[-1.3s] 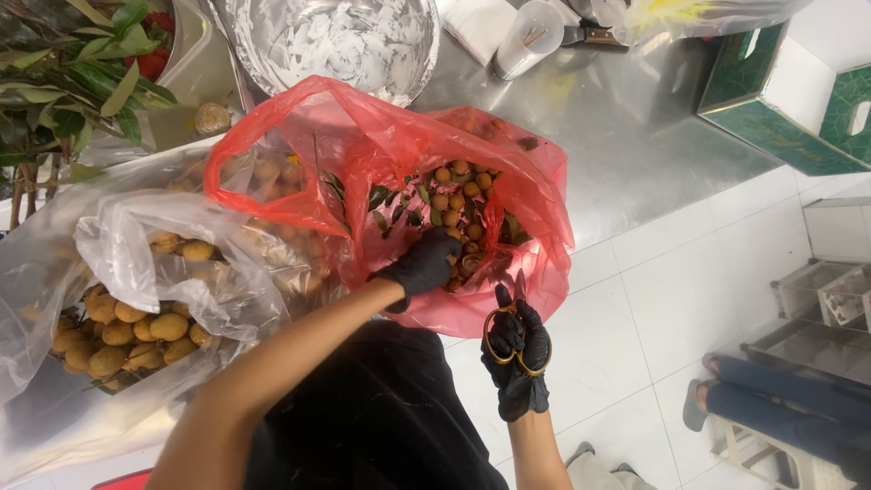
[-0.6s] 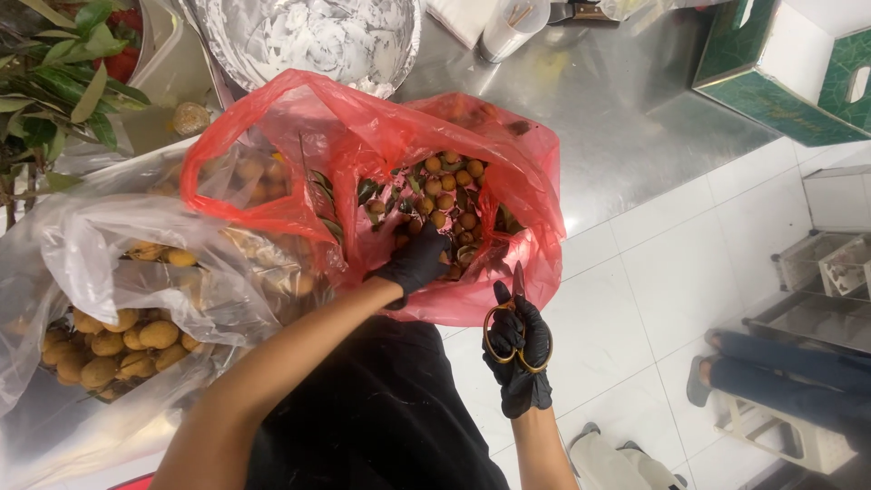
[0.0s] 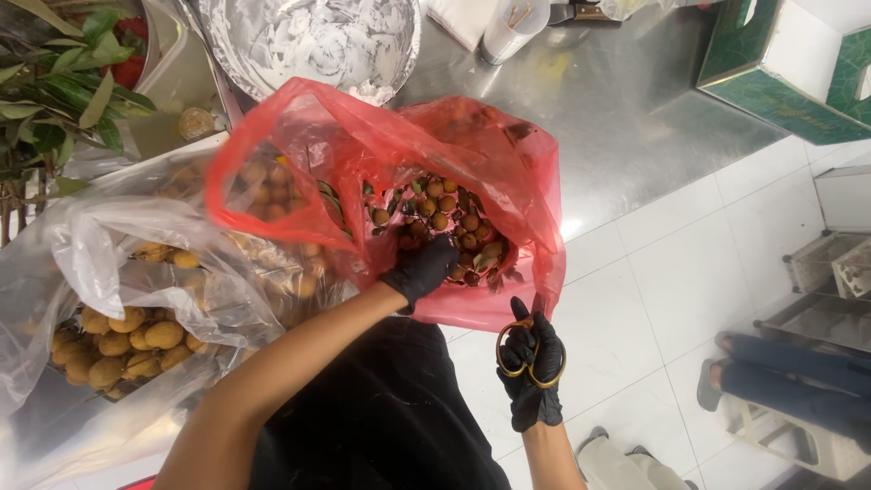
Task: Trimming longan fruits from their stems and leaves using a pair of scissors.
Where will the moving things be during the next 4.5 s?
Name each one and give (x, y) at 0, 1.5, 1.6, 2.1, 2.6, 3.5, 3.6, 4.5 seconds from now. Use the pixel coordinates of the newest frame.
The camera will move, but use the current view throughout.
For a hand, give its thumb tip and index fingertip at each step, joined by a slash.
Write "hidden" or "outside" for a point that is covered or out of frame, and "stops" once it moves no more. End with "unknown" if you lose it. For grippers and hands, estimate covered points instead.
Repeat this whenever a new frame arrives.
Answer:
gold-handled scissors: (531, 340) (487, 349) (471, 338) (399, 329) (370, 297) (383, 314) stops
handful of longans: hidden (394, 278) (359, 306) (95, 320) hidden hidden hidden hidden
red plastic bag: (425, 211) (417, 222) (417, 222) (417, 222) (417, 222) (434, 215) (431, 213) (400, 236)
left hand: (451, 261)/(449, 259) (401, 250)/(416, 271) (358, 274)/(376, 294) (121, 334)/(109, 302) (28, 296)/(7, 262) (417, 266)/(417, 268) (416, 233)/(417, 230) (427, 226)/(437, 229)
right hand: (539, 314)/(514, 301) (491, 334)/(460, 325) (465, 345)/(448, 320) (401, 330)/(398, 313) (388, 299)/(384, 289) (429, 251)/(424, 244) (434, 238)/(429, 239) (426, 246)/(431, 218)

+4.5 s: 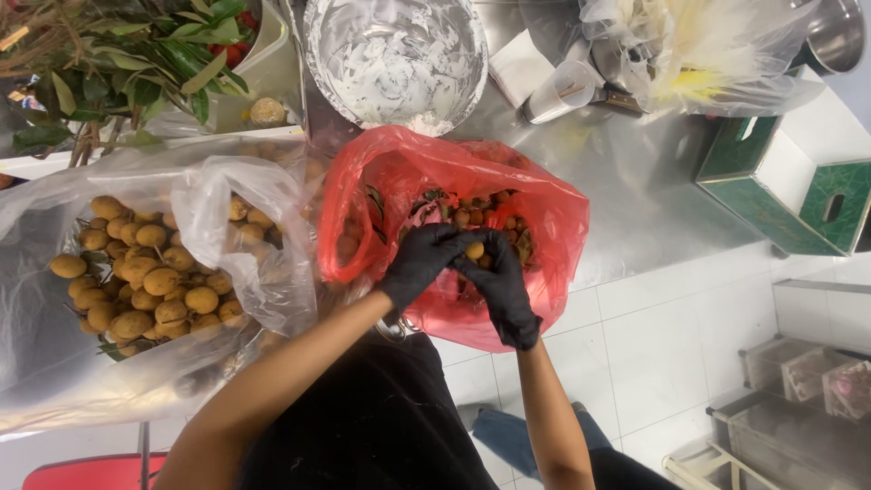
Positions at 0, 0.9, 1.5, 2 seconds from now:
small handful of longans: (475, 253) (182, 322) hidden hidden
small longan stem pieces: hidden (30, 371) outside hidden
left hand: (467, 244)/(473, 248) (79, 347)/(58, 328) outside/(1, 299) outside
right hand: (461, 262)/(470, 237) (175, 330)/(165, 286) (357, 281)/(334, 279) (413, 260)/(406, 251)

